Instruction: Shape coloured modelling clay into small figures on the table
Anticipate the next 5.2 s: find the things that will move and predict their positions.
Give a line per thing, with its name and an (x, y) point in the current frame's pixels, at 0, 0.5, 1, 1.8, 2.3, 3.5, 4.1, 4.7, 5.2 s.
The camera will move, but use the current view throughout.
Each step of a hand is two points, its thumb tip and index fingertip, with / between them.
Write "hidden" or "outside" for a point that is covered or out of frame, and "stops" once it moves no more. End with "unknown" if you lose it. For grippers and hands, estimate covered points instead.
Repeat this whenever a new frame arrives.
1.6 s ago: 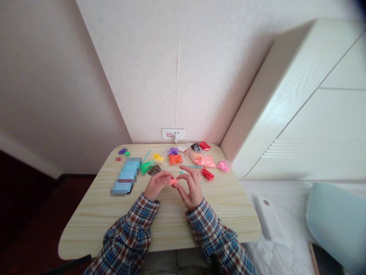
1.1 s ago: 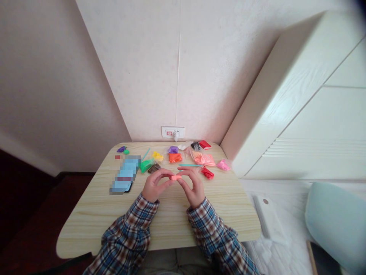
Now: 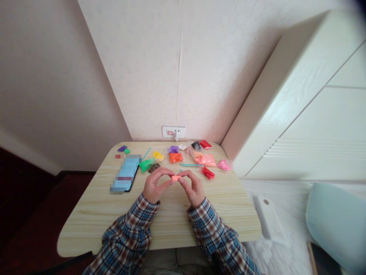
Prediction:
left hand: (173, 181)/(173, 176) (173, 181)/(173, 179) (175, 183)/(175, 179) (174, 182)/(175, 178) (172, 180)/(173, 177) (172, 181)/(174, 177) (174, 181)/(175, 178) (174, 180)/(177, 181) (175, 183)/(177, 183)
right hand: (179, 178)/(177, 178) (178, 179)/(175, 182) (177, 180)/(175, 182) (177, 180)/(175, 183) (175, 181)/(176, 179) (177, 182)/(177, 179) (177, 184)/(177, 179) stops

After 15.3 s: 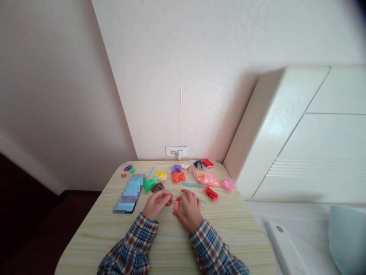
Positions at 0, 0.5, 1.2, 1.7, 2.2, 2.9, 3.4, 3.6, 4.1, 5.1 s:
bag of yellow clay: (162, 176) (162, 176) (165, 175) (167, 183) (171, 191) (172, 186) (180, 185) stops
left hand: (171, 196)/(172, 197) (166, 181)/(171, 173) (162, 179)/(168, 173) (167, 186)/(167, 181) (169, 195)/(174, 188) (167, 193)/(171, 185) (173, 197)/(174, 194) (173, 197)/(174, 194) (174, 195)/(176, 195) (174, 198)/(178, 195)
right hand: (175, 212)/(176, 202) (175, 212)/(176, 200) (183, 203)/(179, 199) (190, 192)/(187, 189) (175, 195)/(178, 195) (178, 193)/(180, 199) (176, 199)/(175, 199) (174, 197)/(176, 199) (174, 197)/(176, 198) (177, 197)/(179, 195)

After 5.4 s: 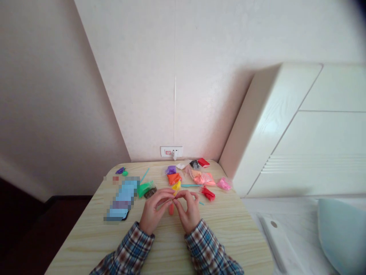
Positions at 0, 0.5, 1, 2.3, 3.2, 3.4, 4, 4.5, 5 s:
bag of yellow clay: (177, 186) (177, 189) (178, 188) (175, 193) (173, 190) (175, 193) (175, 189) (174, 191) (175, 194)
left hand: (171, 202)/(175, 199) (170, 201)/(176, 199) (170, 202)/(177, 198) (170, 206)/(172, 207) (167, 202)/(171, 203) (167, 202)/(170, 204) (168, 203)/(172, 203) (168, 204)/(172, 204) (167, 204)/(170, 208)
right hand: (175, 201)/(176, 199) (175, 201)/(176, 200) (177, 202)/(176, 200) (177, 208)/(175, 209) (175, 204)/(170, 206) (175, 205)/(170, 206) (173, 204)/(168, 203) (175, 203)/(170, 208) (174, 204)/(167, 207)

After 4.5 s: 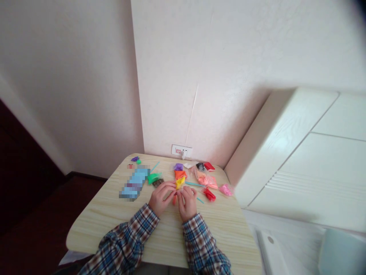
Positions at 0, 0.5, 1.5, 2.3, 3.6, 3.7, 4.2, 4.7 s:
bag of yellow clay: (180, 183) (181, 185) (180, 179) (177, 192) (170, 183) stops
thin teal sculpting tool: (195, 197) (195, 197) (195, 197) (195, 197) (195, 197) (195, 185) (183, 180) (184, 181)
left hand: (174, 191)/(177, 192) (173, 192)/(175, 195) (171, 184)/(170, 186) (177, 196)/(182, 188) (170, 184)/(173, 177) stops
right hand: (180, 193)/(174, 196) (178, 193)/(172, 194) (178, 192)/(175, 195) (182, 192)/(180, 198) (194, 189)/(191, 190) (194, 187)/(191, 188) (184, 182)/(183, 183) (185, 182)/(184, 185)

